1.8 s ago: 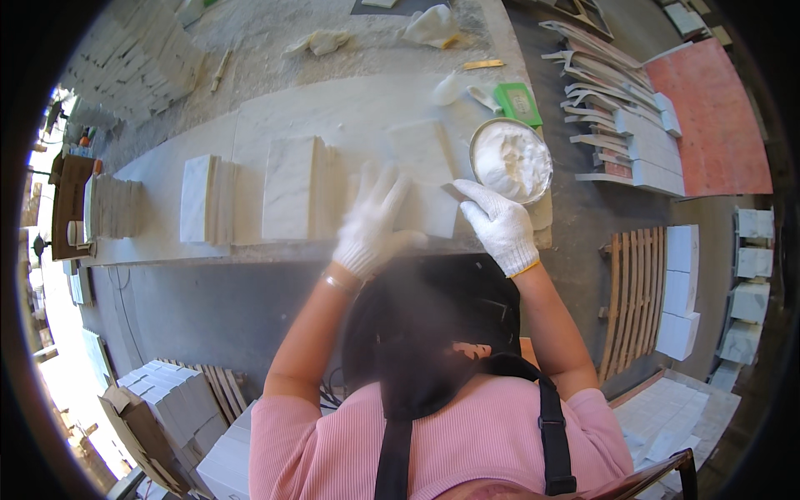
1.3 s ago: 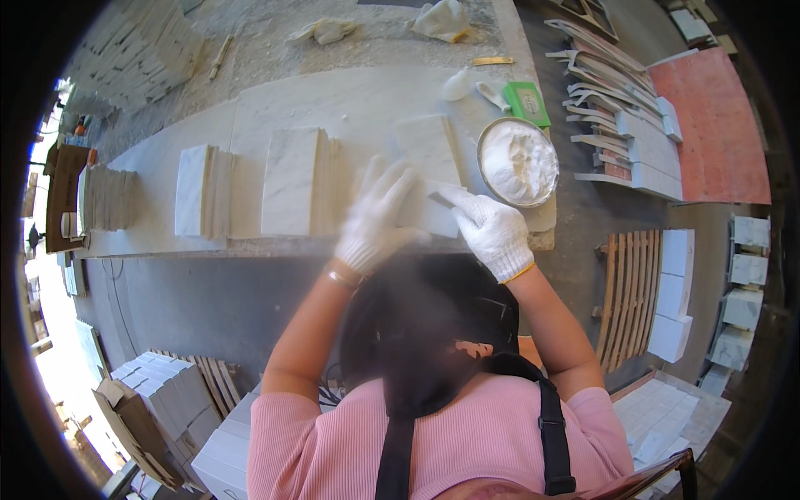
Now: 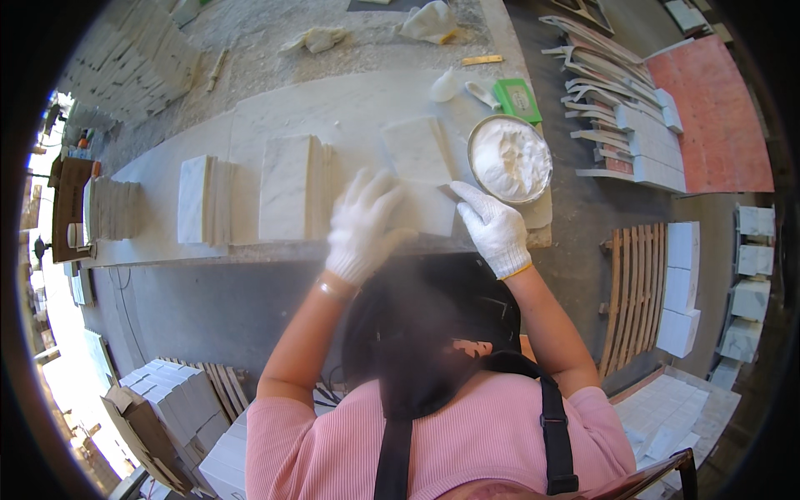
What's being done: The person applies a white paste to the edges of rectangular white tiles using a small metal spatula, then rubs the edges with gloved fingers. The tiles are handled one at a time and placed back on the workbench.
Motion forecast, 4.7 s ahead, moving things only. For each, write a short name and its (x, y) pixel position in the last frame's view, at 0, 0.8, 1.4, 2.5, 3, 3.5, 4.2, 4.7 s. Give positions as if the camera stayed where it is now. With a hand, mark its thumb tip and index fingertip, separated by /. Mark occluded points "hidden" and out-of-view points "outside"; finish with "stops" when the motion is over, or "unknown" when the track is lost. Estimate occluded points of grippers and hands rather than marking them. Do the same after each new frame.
rectangular white marble tile: (420, 209) (414, 206) (456, 240) (460, 269) (454, 263) (437, 251) (418, 235) (423, 235)
small metal spatula blade: (450, 194) (432, 234) (523, 169) hidden hidden (528, 173) stops
small white spoon: (480, 94) (480, 94) (480, 94) (480, 94) (480, 94) (480, 94) (480, 94) (484, 70)
left hand: (408, 235)/(398, 189) (407, 230)/(397, 170) (465, 277)/(436, 211) (459, 275)/(456, 246) (451, 271)/(449, 239) (430, 256)/(431, 228) (409, 239)/(412, 211) (413, 238)/(414, 212)
right hand: (457, 212)/(452, 189) (456, 239)/(445, 219) (535, 176)/(533, 167) (481, 229)/(501, 172) (483, 209)/(505, 157) (513, 122)/(517, 102) (483, 96)/(494, 90) (498, 83)/(499, 80)

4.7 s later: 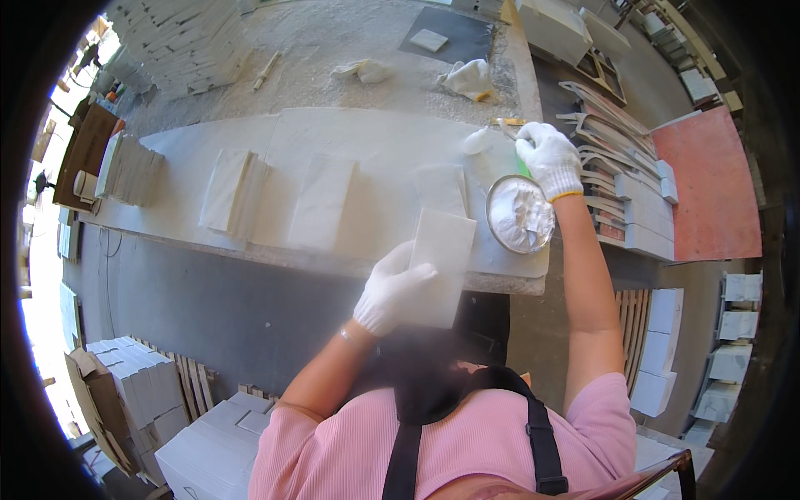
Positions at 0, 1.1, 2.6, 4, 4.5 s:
rectangular white marble tile: (438, 267) (450, 288) (450, 289) (439, 267) (444, 265)
small white spoon: (510, 132) (464, 233) (463, 228) hidden hidden
left hand: (431, 268)/(431, 247) (451, 289)/(449, 265) (442, 292)/(449, 261) (390, 240)/(441, 245) (391, 237)/(448, 243)
right hand: (520, 146)/(521, 143) (482, 247)/(476, 242) (482, 257)/(466, 243) (473, 198)/(492, 155) (440, 254)/(474, 183)

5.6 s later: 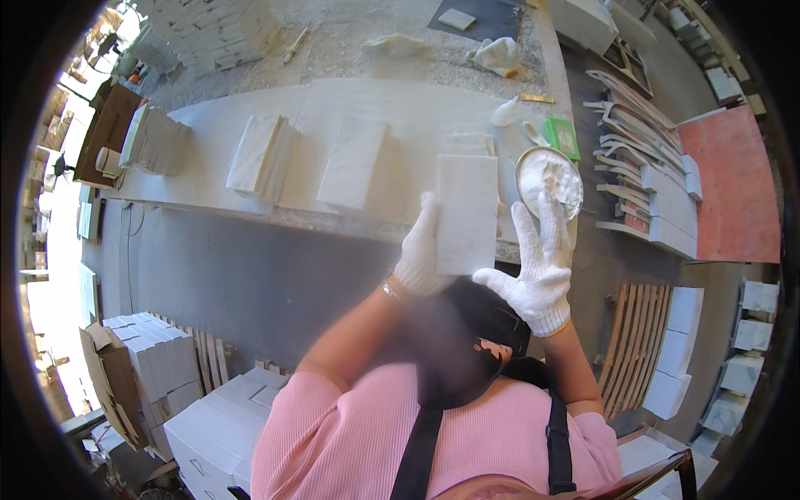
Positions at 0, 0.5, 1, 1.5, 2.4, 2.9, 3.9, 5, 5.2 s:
rectangular white marble tile: (466, 215) (474, 231) (487, 252) (499, 260) (513, 238) (516, 234) (505, 223) (531, 251) (536, 253)
left hand: (423, 190)/(483, 191) (434, 200)/(494, 211) (483, 255)/(491, 249) (495, 274)/(501, 241) (516, 247)/(502, 235) (513, 240)/(504, 226) (509, 219)/(497, 210) (550, 233)/(541, 229) (571, 227)/(562, 231)
right hand: (482, 274)/(521, 204) (524, 253)/(566, 203) (488, 232)/(516, 184) (544, 219)/(546, 201) (536, 229)/(546, 217) (580, 211)/(585, 200) (557, 211)/(561, 209) (551, 261)/(556, 253) (554, 268)/(564, 260)

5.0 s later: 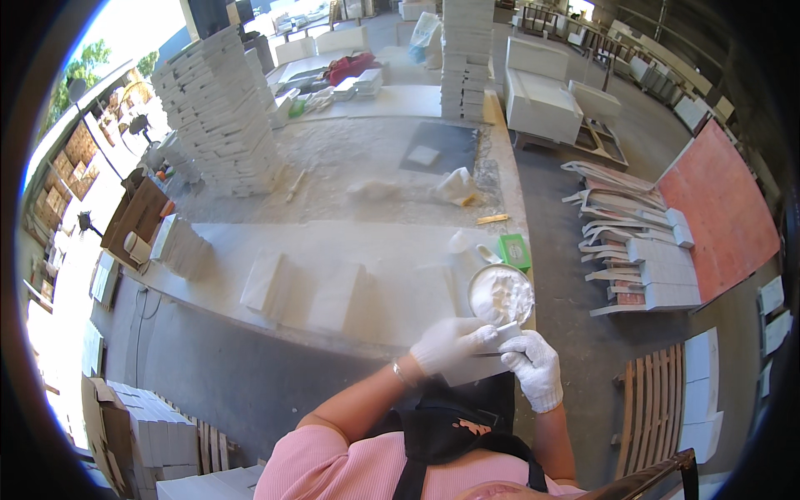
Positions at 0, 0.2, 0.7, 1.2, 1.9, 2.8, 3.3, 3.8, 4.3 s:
rectangular white marble tile: (481, 354) (482, 355) (498, 361) (491, 355) (494, 375) (475, 309) (465, 371) (470, 365) (473, 349)
small metal spatula blade: hidden hidden (522, 364) (506, 348) (508, 359) (553, 307) (549, 352) (534, 317) (525, 309)
left hand: (493, 337)/(492, 335) (508, 328)/(509, 333) (505, 348)/(505, 352) (462, 336)/(465, 319) (488, 362)/(497, 354) (471, 296)/(475, 299) (468, 371)/(461, 355) (472, 354)/(470, 346) (470, 345)/(467, 332)
right hand: (502, 360)/(503, 352) (501, 365)/(506, 356) (518, 367)/(524, 358) (520, 353)/(524, 344) (530, 359)/(531, 356) (569, 311)/(567, 310) (554, 362)/(552, 352) (549, 329)/(548, 318) (540, 314)/(538, 307)

